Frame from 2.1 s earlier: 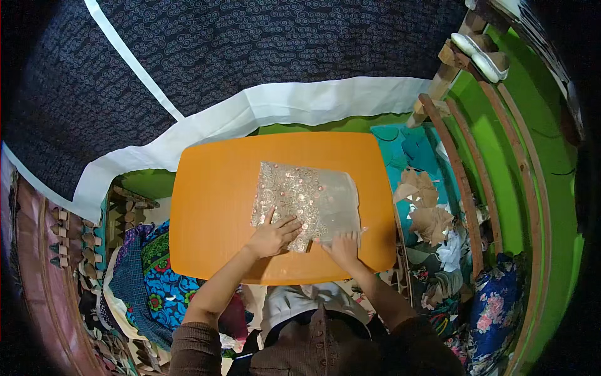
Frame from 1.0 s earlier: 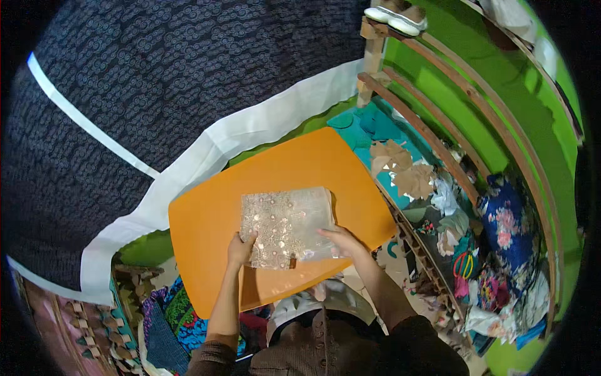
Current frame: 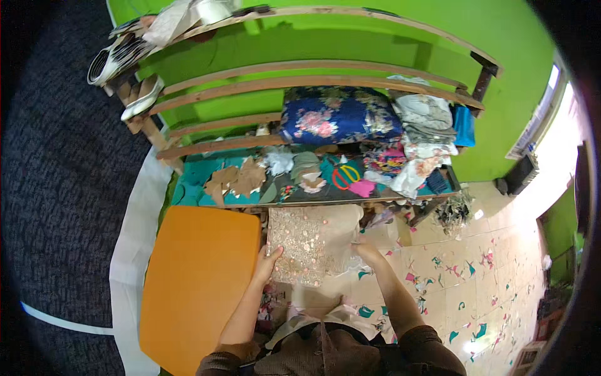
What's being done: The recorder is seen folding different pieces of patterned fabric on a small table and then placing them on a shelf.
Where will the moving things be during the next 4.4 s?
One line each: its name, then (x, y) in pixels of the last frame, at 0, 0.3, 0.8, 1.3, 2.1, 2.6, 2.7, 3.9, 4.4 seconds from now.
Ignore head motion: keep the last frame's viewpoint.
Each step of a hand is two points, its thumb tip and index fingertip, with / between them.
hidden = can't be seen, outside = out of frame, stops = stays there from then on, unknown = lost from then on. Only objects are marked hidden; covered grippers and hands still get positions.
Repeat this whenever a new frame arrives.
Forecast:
beige sequined lace fabric: (313, 243) (347, 195) (349, 127) (344, 117) (349, 100) (352, 94) stops
left hand: (281, 248)/(278, 243) (319, 197)/(316, 195) (322, 123)/(317, 121) (316, 105)/(315, 101) (318, 99)/(320, 100) (329, 108)/(328, 103) (340, 122)/(342, 111) (328, 305)/(310, 311) outside
right hand: (348, 247)/(349, 235) (388, 197)/(398, 178) (395, 123)/(387, 110) (385, 108)/(387, 102) (368, 106)/(372, 97) (373, 116)/(381, 103) (373, 119)/(379, 103) (329, 288)/(312, 284) outside

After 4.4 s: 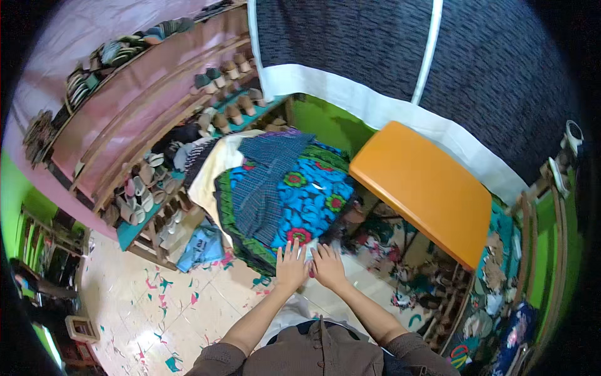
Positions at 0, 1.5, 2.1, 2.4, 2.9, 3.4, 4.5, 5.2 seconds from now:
blue plaid fabric: (265, 183) (272, 161) (289, 166) (308, 171) (413, 169) (456, 167) (445, 194) (447, 192)
left hand: (309, 264)/(303, 246) (301, 202)/(299, 195) (293, 205)/(288, 205) (299, 182)/(292, 193) (367, 131)/(371, 135) (431, 112)/(432, 115) (402, 179)/(382, 178) (392, 165)/(387, 168)
right hand: (312, 263)/(314, 249) (295, 193)/(290, 195) (319, 201)/(308, 197) (352, 189)/(340, 180) (467, 187)/(460, 176) (490, 173)/(484, 170) (472, 222)/(469, 224) (472, 224)/(470, 223)

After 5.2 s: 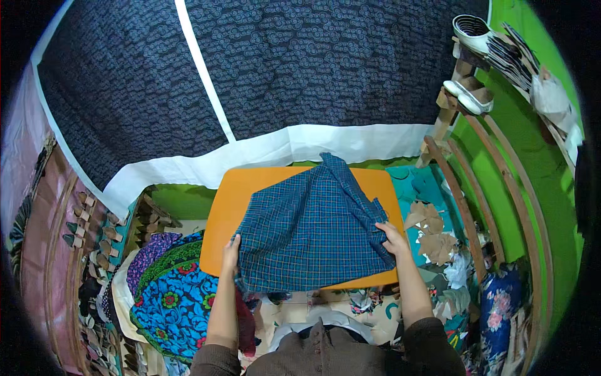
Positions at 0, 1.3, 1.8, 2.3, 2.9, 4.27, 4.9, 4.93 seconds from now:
blue plaid fabric: (312, 230) (288, 365) (276, 356) (284, 338) (303, 285) (302, 229) (304, 225) (308, 224)
left hand: (237, 235)/(240, 235) (170, 329)/(177, 327) (170, 325)/(175, 322) (166, 290)/(171, 285) (179, 255)/(189, 259) (216, 183)/(220, 188) (286, 204)/(282, 192) (288, 206)/(284, 193)
right hand: (376, 225)/(374, 222) (439, 321)/(444, 302) (385, 339)/(390, 329) (421, 304)/(423, 297) (420, 225)/(421, 224) (386, 176)/(391, 165) (297, 202)/(299, 190) (295, 203)/(297, 191)

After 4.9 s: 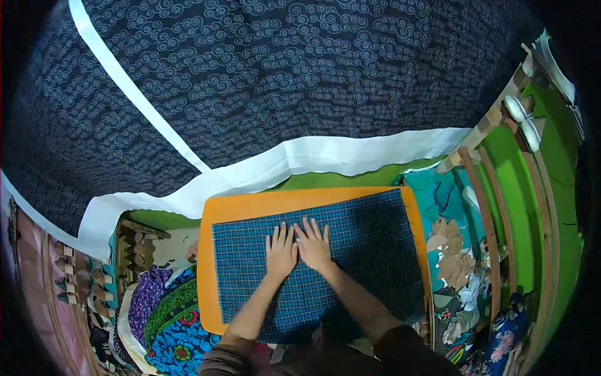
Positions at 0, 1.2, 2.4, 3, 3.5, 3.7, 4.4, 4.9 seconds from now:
blue plaid fabric: (317, 266) (321, 272) (332, 282) (320, 276) (314, 262) (317, 259) (323, 263) (323, 268)
left hand: (290, 245)/(283, 228) (302, 299)/(303, 288) (301, 309)/(290, 298) (294, 285)/(282, 271) (284, 253)/(277, 236) (289, 250)/(281, 233) (283, 309)/(267, 297) (277, 327)/(284, 312)
right hand: (298, 240)/(299, 224) (358, 289)/(351, 283) (376, 293)/(373, 280) (340, 276)/(338, 260) (334, 253)/(335, 238) (334, 251)/(336, 234) (385, 292)/(392, 276) (393, 305)/(394, 292)

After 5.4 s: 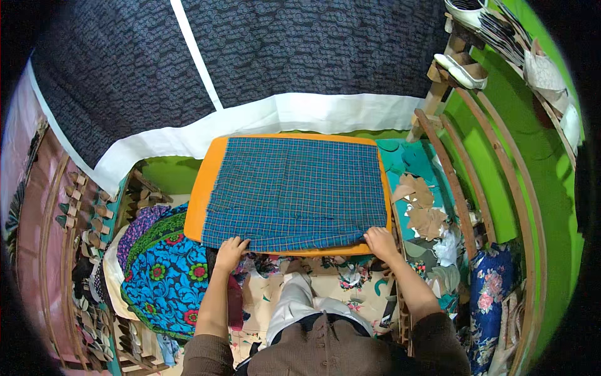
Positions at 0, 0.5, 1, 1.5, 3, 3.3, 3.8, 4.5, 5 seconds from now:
blue plaid fabric: (297, 194) (298, 174) (299, 168) (295, 168) (295, 200) (290, 203) (300, 198) (330, 185) (337, 181)
left hand: (243, 252)/(248, 240) (221, 198)/(223, 189) (238, 148)/(241, 140) (290, 172)/(291, 159) (245, 270)/(245, 240) (231, 266)/(239, 235) (229, 220)/(233, 216) (317, 146)/(316, 145) (343, 182)/(344, 167)
right hand: (365, 236)/(369, 234) (373, 196)/(372, 188) (374, 157)/(375, 160) (303, 173)/(309, 161) (274, 269)/(267, 245) (252, 260)/(242, 245) (276, 242)/(276, 238) (364, 187)/(364, 185) (357, 181)/(367, 171)

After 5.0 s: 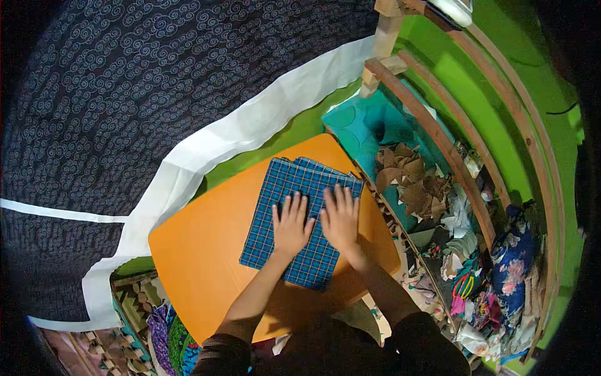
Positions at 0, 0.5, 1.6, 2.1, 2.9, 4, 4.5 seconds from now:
blue plaid fabric: (302, 222) (305, 222) (283, 294) (285, 274) (278, 261) (280, 257) (279, 273)
left hand: (310, 217)/(301, 196) (269, 241)/(265, 220) (248, 288)/(252, 280) (246, 257)/(235, 248) (295, 265)/(287, 247) (317, 298)/(314, 279) (297, 315)/(289, 295)
right hand: (326, 208)/(333, 189) (314, 227)/(316, 204) (314, 296)/(312, 292) (307, 248)/(307, 241) (309, 243)/(314, 232) (315, 257)/(315, 245) (305, 284)/(305, 267)

